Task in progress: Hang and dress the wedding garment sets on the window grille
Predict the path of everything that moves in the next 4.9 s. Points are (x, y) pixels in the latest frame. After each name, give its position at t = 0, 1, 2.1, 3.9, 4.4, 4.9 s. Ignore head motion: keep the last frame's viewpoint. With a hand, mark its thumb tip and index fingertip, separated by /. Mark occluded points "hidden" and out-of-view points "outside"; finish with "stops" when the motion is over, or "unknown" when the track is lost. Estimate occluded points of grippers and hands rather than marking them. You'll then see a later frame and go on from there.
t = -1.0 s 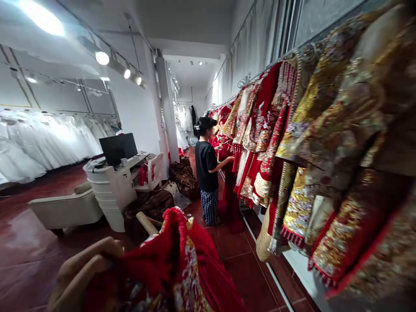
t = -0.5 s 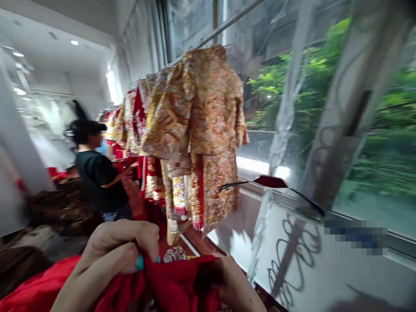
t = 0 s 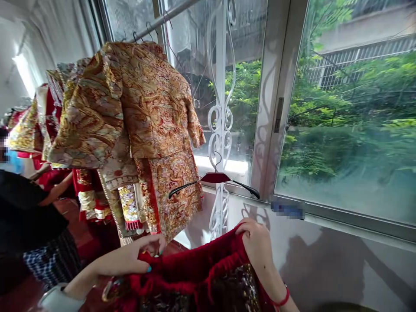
red embroidered pleated skirt: (198, 282) (208, 245) (224, 242) (227, 229) (224, 244) (211, 242)
red and black clothes hanger: (215, 179) (215, 179) (227, 175) (218, 176) (216, 179) (215, 177)
left hand: (146, 269)/(156, 255) (167, 221)/(177, 215) (201, 185)/(206, 189) (195, 189)/(200, 193) (197, 187)/(199, 189) (189, 189)/(191, 176)
right hand: (250, 235)/(235, 239) (245, 209)/(232, 207) (252, 211)/(237, 205) (281, 180)/(265, 181) (244, 186)/(235, 181) (245, 188)/(238, 185)

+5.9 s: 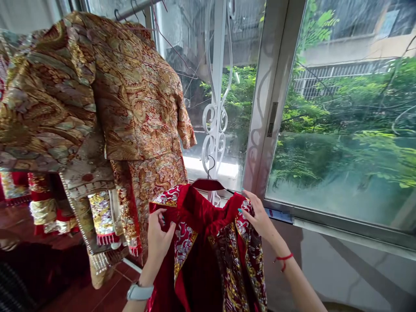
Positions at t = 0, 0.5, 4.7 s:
red embroidered pleated skirt: (205, 251) (202, 247) (181, 259)
left hand: (174, 220)/(168, 212) (199, 242)/(198, 237) (196, 309)/(199, 283)
right hand: (243, 208)/(243, 192) (205, 249)/(202, 231) (196, 206)/(201, 212)

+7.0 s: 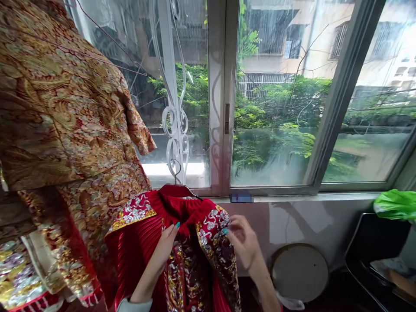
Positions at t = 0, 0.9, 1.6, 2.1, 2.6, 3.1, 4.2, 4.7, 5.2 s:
red embroidered pleated skirt: (182, 258) (191, 261) (175, 277) (172, 281) (178, 278) (175, 276) (175, 272) (178, 269) (175, 276)
right hand: (218, 236)/(216, 230) (230, 196)/(235, 205) (177, 254)/(160, 242) (180, 241)/(168, 245) (181, 246)/(182, 251) (184, 243)/(181, 251) (189, 235)/(183, 238) (202, 234)/(198, 234) (209, 234)/(203, 237)

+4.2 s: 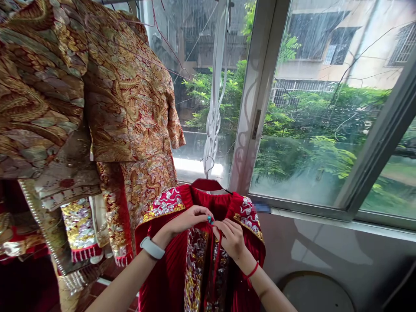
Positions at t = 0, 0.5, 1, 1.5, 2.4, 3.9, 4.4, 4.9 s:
red embroidered pleated skirt: (203, 253) (202, 252) (198, 259) (202, 262) (196, 252) (199, 250) stops
right hand: (216, 225)/(211, 226) (225, 228)/(221, 227) (232, 230)/(226, 232) (223, 219)/(221, 225) (222, 218)/(222, 228) (209, 213)/(207, 215) (224, 214)/(223, 220) (226, 217)/(226, 223)

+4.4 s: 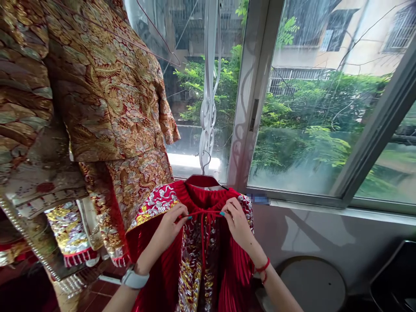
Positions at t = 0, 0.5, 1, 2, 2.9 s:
red embroidered pleated skirt: (197, 251) (197, 254) (196, 255) (193, 241) (204, 255)
left hand: (189, 217)/(188, 221) (187, 223)/(184, 227) (184, 224)/(184, 222) (141, 210)/(143, 209) (171, 194)/(174, 193)
right hand: (223, 211)/(221, 218) (224, 214)/(225, 220) (227, 213)/(226, 219) (239, 203)/(232, 193) (248, 204)/(243, 188)

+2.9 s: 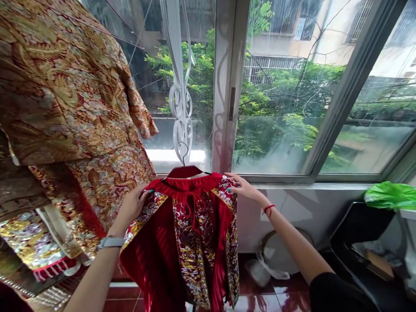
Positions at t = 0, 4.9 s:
red embroidered pleated skirt: (188, 243) (194, 231)
left hand: (150, 191)/(154, 189) (57, 185)/(53, 186)
right hand: (228, 190)/(223, 176) (221, 181)/(212, 177)

